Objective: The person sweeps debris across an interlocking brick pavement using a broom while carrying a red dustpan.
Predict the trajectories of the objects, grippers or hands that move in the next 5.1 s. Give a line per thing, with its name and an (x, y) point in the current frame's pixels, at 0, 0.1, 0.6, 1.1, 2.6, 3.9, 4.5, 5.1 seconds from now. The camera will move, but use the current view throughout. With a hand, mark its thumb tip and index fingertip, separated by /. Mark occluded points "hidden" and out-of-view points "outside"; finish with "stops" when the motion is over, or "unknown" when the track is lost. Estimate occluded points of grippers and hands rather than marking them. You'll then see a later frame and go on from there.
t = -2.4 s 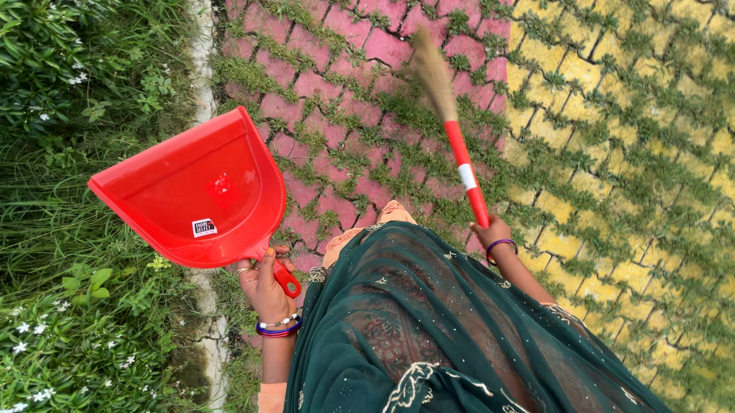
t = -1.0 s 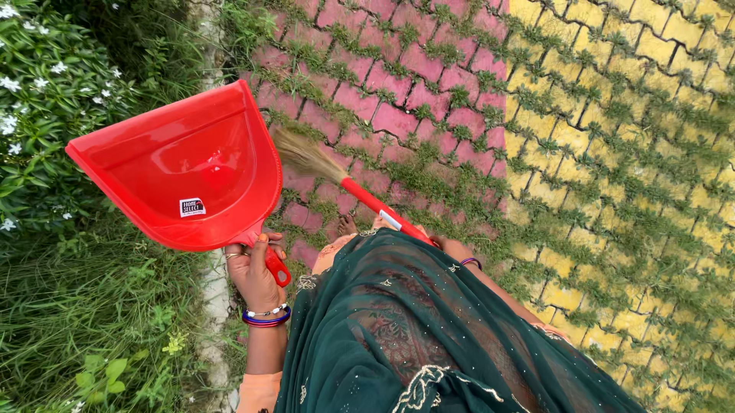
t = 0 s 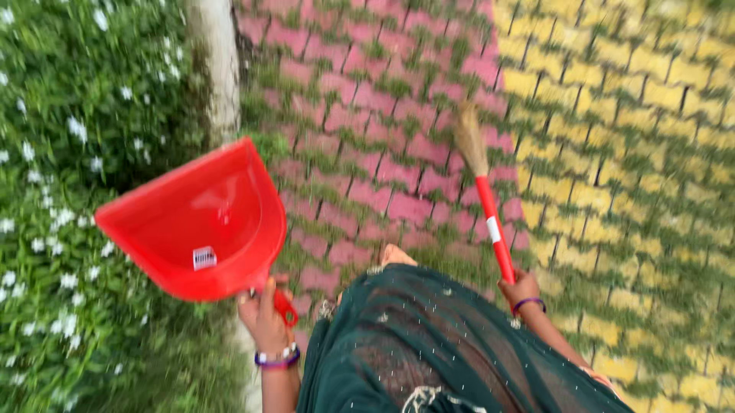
red plastic dustpan: (201, 223) (202, 229) (212, 150) (154, 78) outside outside outside outside
grass broom with red handle: (485, 189) (474, 176) (393, 132) (312, 147) outside outside outside outside
left hand: (270, 280)/(261, 274) (269, 280)/(261, 271) (260, 207)/(253, 204) (204, 140)/(198, 135) (214, 6)/(211, 7) outside outside outside
right hand: (494, 272)/(503, 263) (491, 260)/(500, 250) (427, 218)/(432, 199) (393, 189)/(397, 186) (387, 62)/(407, 64) outside outside outside

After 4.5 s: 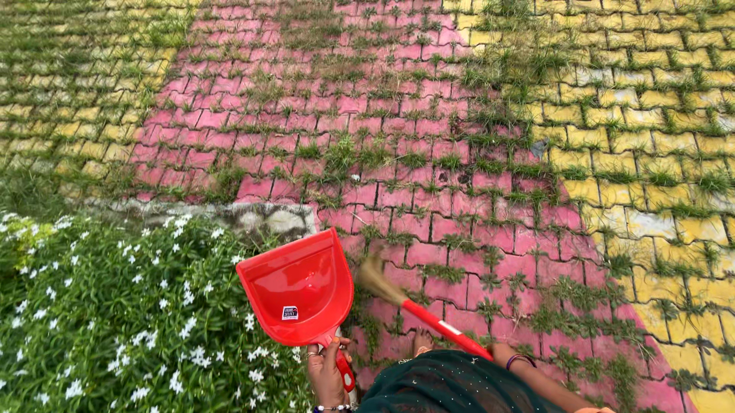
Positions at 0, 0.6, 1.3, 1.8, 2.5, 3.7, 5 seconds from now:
red plastic dustpan: (297, 289) (293, 252) (227, 160) (215, 176) (207, 76) (180, 40) outside
grass broom with red handle: (413, 309) (454, 227) (343, 204) (373, 129) (315, 134) (276, 78) (252, 27)
left hand: (335, 339)/(331, 336) (328, 294)/(325, 292) (261, 197)/(258, 196) (250, 204)/(246, 203) (238, 106)/(235, 105) (209, 64)/(207, 64) (204, 4)/(204, 5)
right hand: (476, 358)/(482, 349) (487, 301)/(499, 297) (402, 215)/(409, 223) (406, 187)/(415, 178) (366, 138)/(369, 141) (313, 85)/(320, 88) (292, 25)/(295, 28)

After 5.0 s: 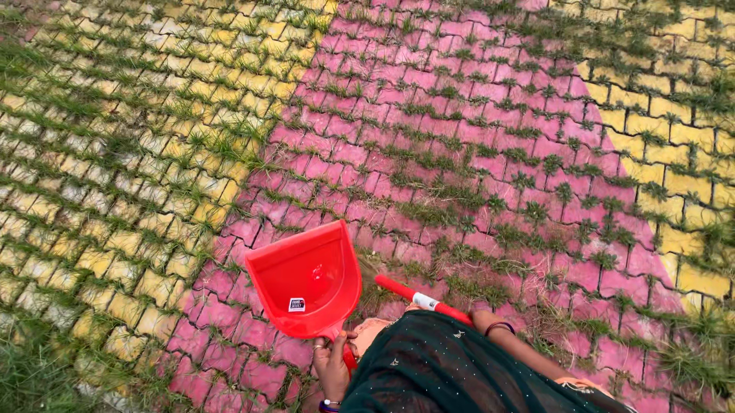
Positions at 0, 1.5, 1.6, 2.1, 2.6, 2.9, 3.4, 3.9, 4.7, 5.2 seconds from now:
red plastic dustpan: (307, 281) (208, 185) (200, 184) (175, 97) (190, 80) (195, 52) (171, 10) (162, 10) outside outside
grass broom with red handle: (388, 285) (331, 147) (351, 131) (356, 109) (281, 102) (319, 62) (314, 52) (259, 13) outside outside
left hand: (341, 331)/(340, 330) (249, 215)/(244, 212) (241, 210)/(232, 205) (219, 129)/(216, 126) (228, 112)/(225, 110) (227, 82)/(221, 78) (201, 37)/(198, 38) (194, 32)/(190, 33) outside outside
right hand: (461, 320)/(461, 312) (387, 200)/(391, 184) (390, 188)/(398, 176) (378, 153)/(388, 146) (343, 114)/(346, 117) (354, 106)/(360, 100) (339, 79)/(347, 78) (306, 39)/(309, 36) (296, 7)/(302, 7) outside

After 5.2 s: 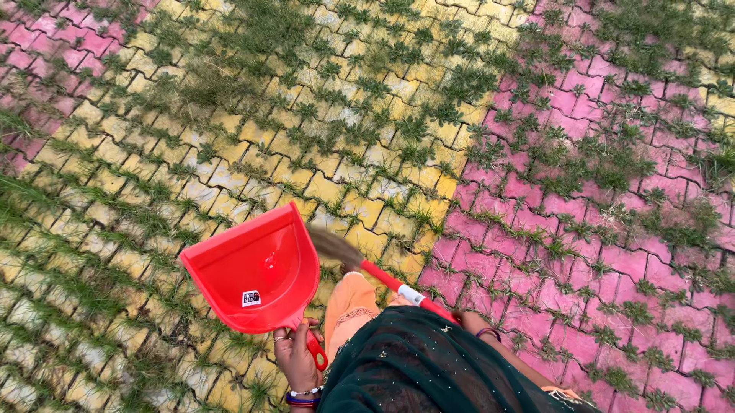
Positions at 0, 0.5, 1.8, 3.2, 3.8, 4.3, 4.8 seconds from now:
red plastic dustpan: (254, 271) (213, 196) (169, 50) outside outside outside outside
grass broom with red handle: (373, 271) (434, 190) (314, 82) (251, 28) outside outside outside
left hand: (304, 321)/(298, 316) (258, 241)/(253, 238) (213, 90)/(209, 89) outside outside outside outside
right hand: (445, 321)/(444, 307) (441, 252)/(449, 251) (328, 127)/(329, 126) (293, 57)/(299, 52) outside outside outside

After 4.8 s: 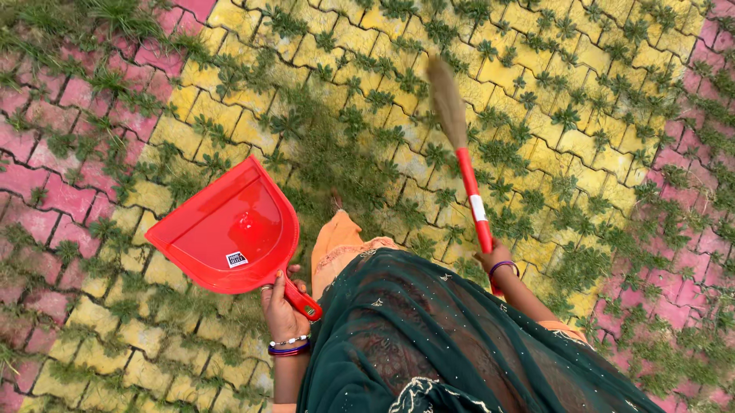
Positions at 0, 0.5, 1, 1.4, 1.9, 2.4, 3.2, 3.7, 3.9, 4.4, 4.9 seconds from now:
red plastic dustpan: (231, 228) (167, 95) (168, 61) outside outside outside outside outside outside outside outside
grass broom with red handle: (465, 163) (406, 118) (361, 65) (403, 16) outside outside outside outside outside outside outside
left hand: (279, 273)/(282, 269) (222, 159)/(224, 150) (218, 118)/(220, 109) (194, 37)/(199, 34) outside outside outside outside outside outside outside
right hand: (468, 248)/(485, 231) (413, 191)/(429, 190) (400, 156)/(415, 140) (411, 96)/(431, 89) (409, 43)/(429, 42) (393, 15)/(412, 9) outside outside outside outside outside

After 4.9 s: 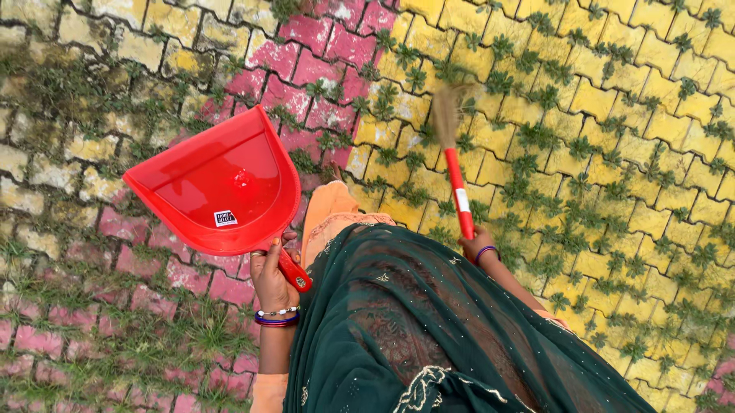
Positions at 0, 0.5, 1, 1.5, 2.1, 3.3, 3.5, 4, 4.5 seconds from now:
red plastic dustpan: (222, 186) (125, 49) (101, 21) outside outside outside outside outside outside
grass broom with red handle: (452, 161) (322, 106) (460, 47) outside outside outside outside outside outside
left hand: (275, 239)/(275, 232) (197, 121)/(199, 115) (169, 86)/(177, 81) outside outside outside outside outside outside
right hand: (452, 234)/(462, 220) (396, 168)/(396, 153) (441, 109)/(452, 114) (367, 47)/(377, 32) outside outside outside outside outside

